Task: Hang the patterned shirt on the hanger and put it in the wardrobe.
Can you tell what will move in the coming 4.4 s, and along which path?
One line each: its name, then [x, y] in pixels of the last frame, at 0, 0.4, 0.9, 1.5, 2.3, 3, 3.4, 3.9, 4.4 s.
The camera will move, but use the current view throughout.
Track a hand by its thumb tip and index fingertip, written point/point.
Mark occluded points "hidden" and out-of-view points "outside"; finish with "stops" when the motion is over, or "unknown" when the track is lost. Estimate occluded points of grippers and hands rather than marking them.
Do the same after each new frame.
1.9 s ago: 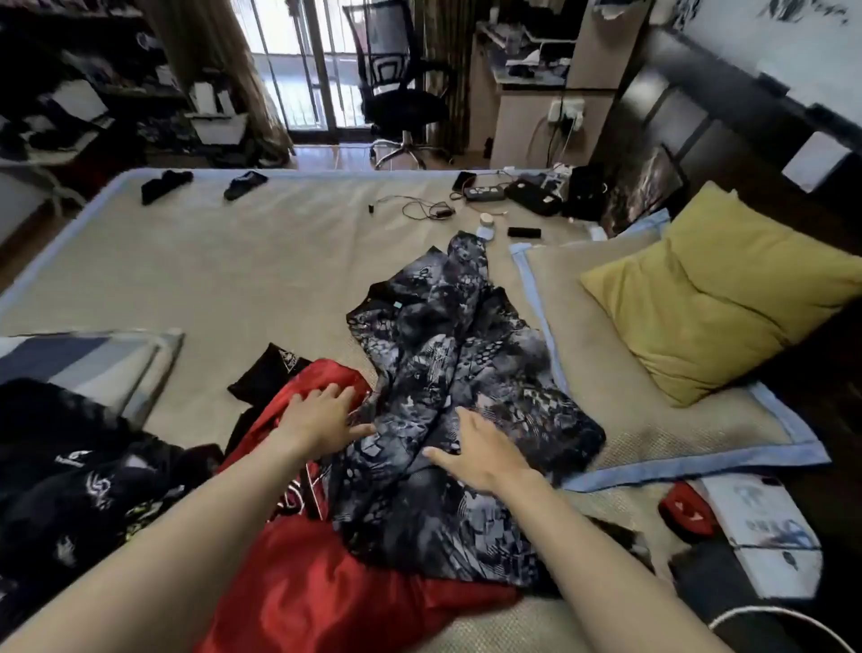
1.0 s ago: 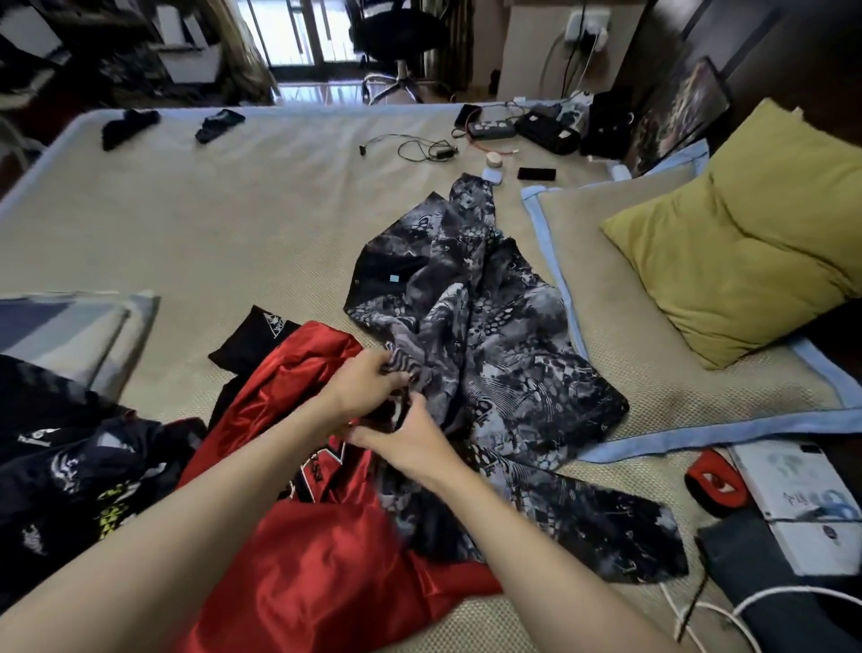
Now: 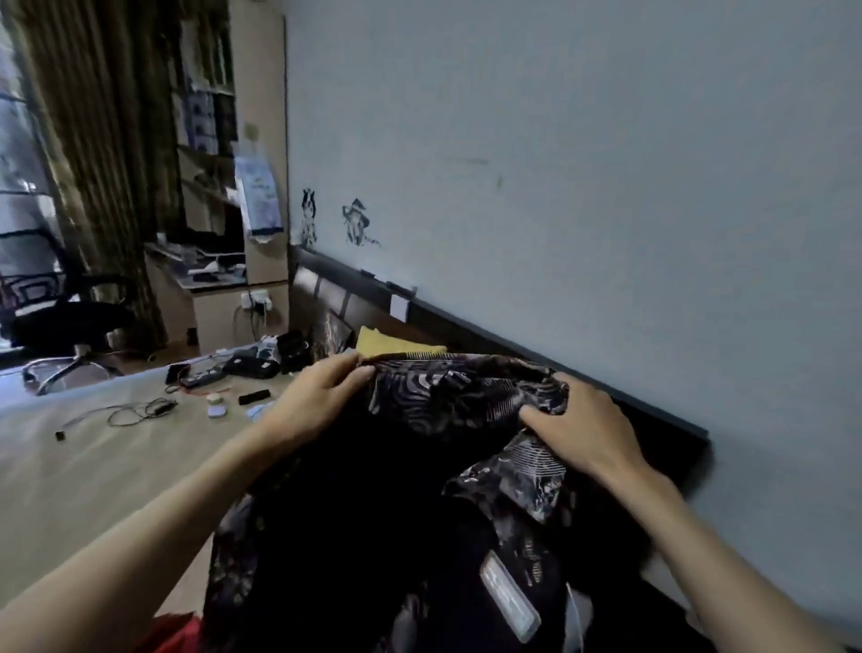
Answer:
black and gray patterned shirt: [404, 505] [579, 508] outside outside hidden hidden hidden hidden hidden
left hand: [368, 369]/[363, 387] [640, 329]/[607, 338] outside outside unknown
right hand: [517, 403]/[537, 409] outside outside unknown

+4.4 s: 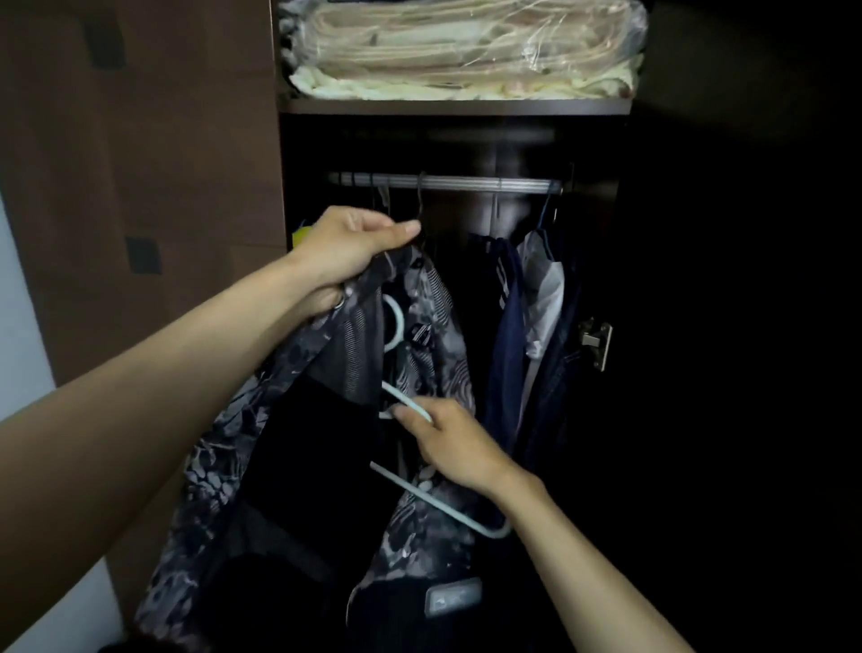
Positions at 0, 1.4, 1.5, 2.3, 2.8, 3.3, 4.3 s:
black and gray patterned shirt: [323, 471] [203, 456] [208, 461] [198, 497] [254, 502] [236, 503] [236, 531]
mint green plastic hanger: [411, 431] [385, 332] [353, 329] [300, 351] [300, 293] [272, 277] [309, 294]
left hand: [426, 230]/[407, 256] [308, 262]/[281, 289] [275, 263]/[254, 290] [239, 309]/[209, 319] [292, 330]/[238, 350] [264, 310]/[211, 338] [306, 318]/[241, 330]
right hand: [397, 405]/[406, 440] [340, 461]/[359, 449] [358, 443]/[363, 459] [371, 284]/[401, 318] [280, 330]/[309, 343] [259, 432]/[187, 395] [271, 481]/[241, 477]

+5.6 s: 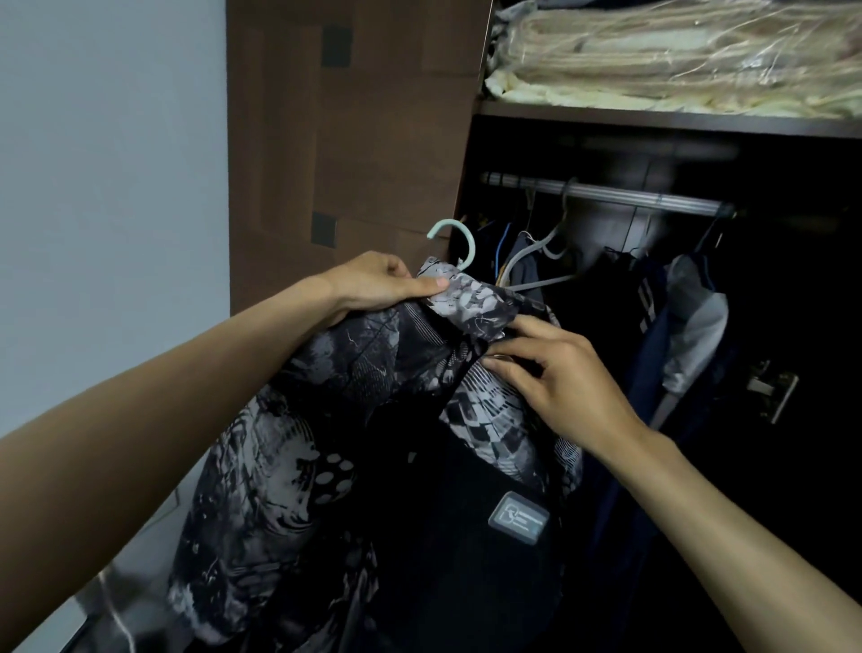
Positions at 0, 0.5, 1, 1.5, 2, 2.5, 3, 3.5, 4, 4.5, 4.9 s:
black and gray patterned shirt: [384, 464] [400, 456] [403, 460] [404, 464] [439, 470] [474, 498] [482, 517] [486, 525] [471, 524] [460, 532] [483, 536]
mint green plastic hanger: [458, 253] [470, 269] [480, 291] [485, 298] [543, 362] [518, 354] [522, 372] [532, 377] [515, 377] [507, 387] [507, 389]
left hand: [450, 277]/[415, 295] [441, 277]/[414, 296] [446, 282]/[419, 302] [449, 293]/[422, 311] [480, 308]/[467, 324] [453, 235]/[457, 252] [500, 286]/[482, 308] [510, 350]/[502, 367] [503, 359]/[506, 367] [500, 359]/[488, 375] [522, 383]/[522, 387]
right hand: [488, 361]/[481, 352] [520, 355]/[518, 338] [510, 371]/[519, 362] [508, 384]/[532, 373] [551, 279]/[550, 312] [548, 269]/[554, 309] [533, 278]/[540, 320] [545, 283]/[550, 323] [532, 286]/[530, 325] [536, 310]/[524, 331] [511, 301]/[501, 315]

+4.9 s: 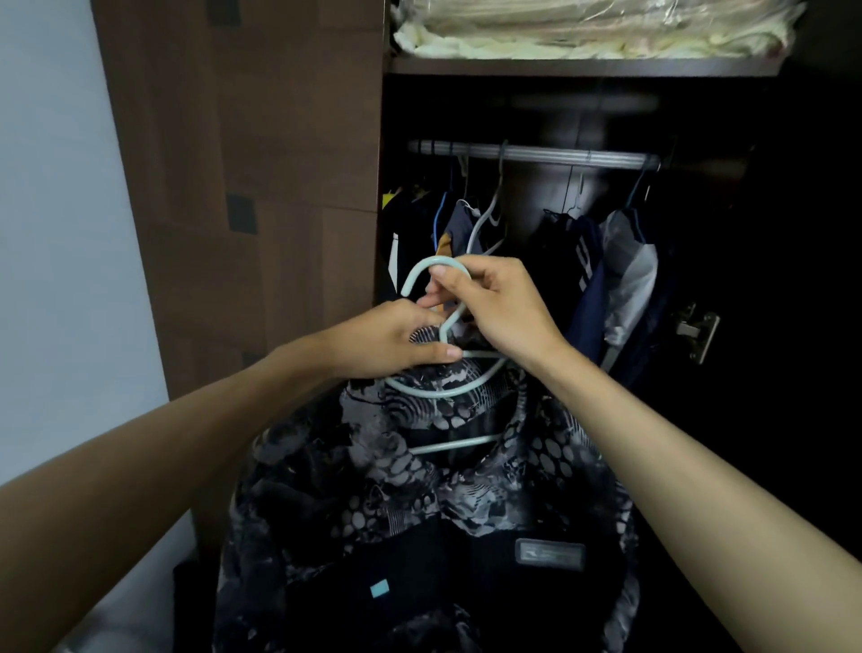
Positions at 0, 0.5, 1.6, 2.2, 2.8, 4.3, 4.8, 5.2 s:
black and gray patterned shirt: [431, 512] [409, 515] [404, 504] [467, 509] [571, 544] [505, 349] hidden hidden
mint green plastic hanger: [444, 361] [428, 360] [419, 333] [503, 337] [619, 352] [533, 170] hidden hidden
left hand: [459, 353]/[460, 356] [446, 347]/[451, 326] [441, 312]/[436, 300] [533, 311]/[539, 298] [574, 315]/[565, 309] [404, 277]/[395, 276] unknown
right hand: [439, 270]/[429, 285] [469, 332]/[451, 336] [467, 409]/[443, 376] [523, 409]/[508, 393] [625, 386]/[609, 389] [488, 247]/[495, 231] outside unknown

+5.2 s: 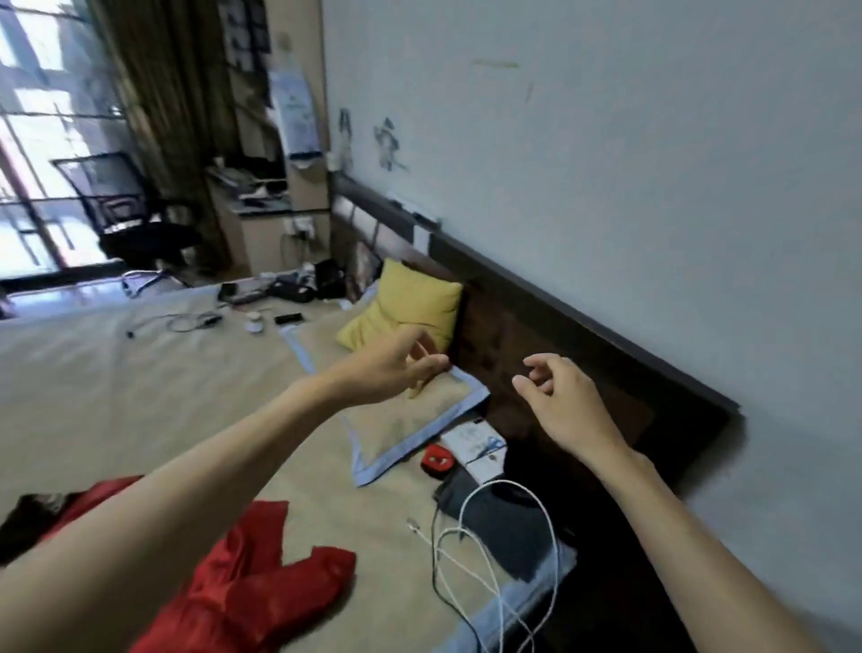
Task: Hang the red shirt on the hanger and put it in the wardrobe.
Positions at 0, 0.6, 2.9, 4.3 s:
red satin shirt: [229, 586] [229, 586] hidden [568, 466]
left hand: [446, 359]/[434, 359] outside unknown
right hand: [518, 378]/[525, 363] [192, 543]/[207, 519] unknown

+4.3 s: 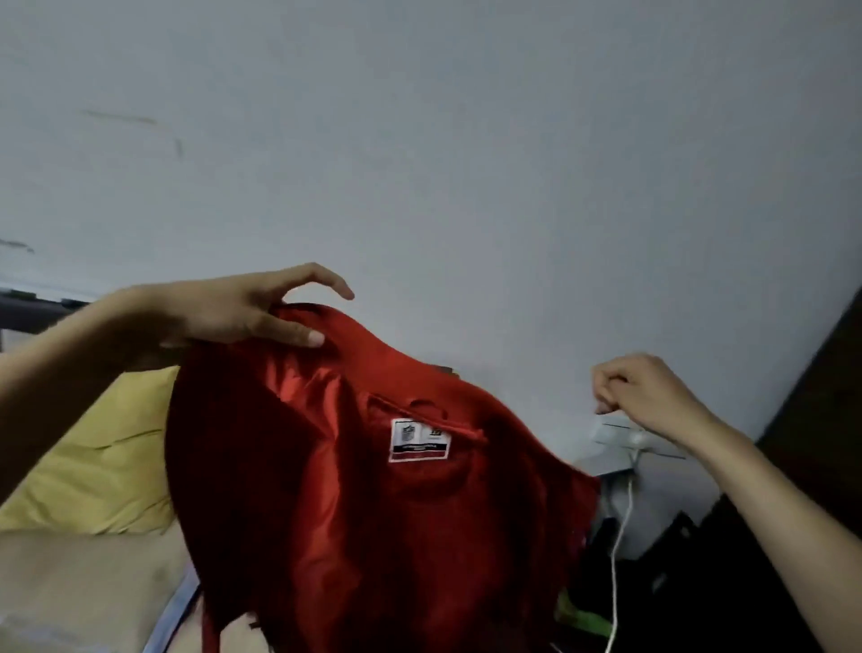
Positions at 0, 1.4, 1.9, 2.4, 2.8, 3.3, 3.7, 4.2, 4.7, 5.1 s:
red satin shirt: [377, 491] [751, 434] outside outside outside outside outside outside outside outside
left hand: [319, 342]/[348, 305] [815, 325]/[802, 327] outside outside outside outside outside outside outside outside
right hand: [627, 394]/[617, 409] outside outside outside outside outside outside outside outside outside

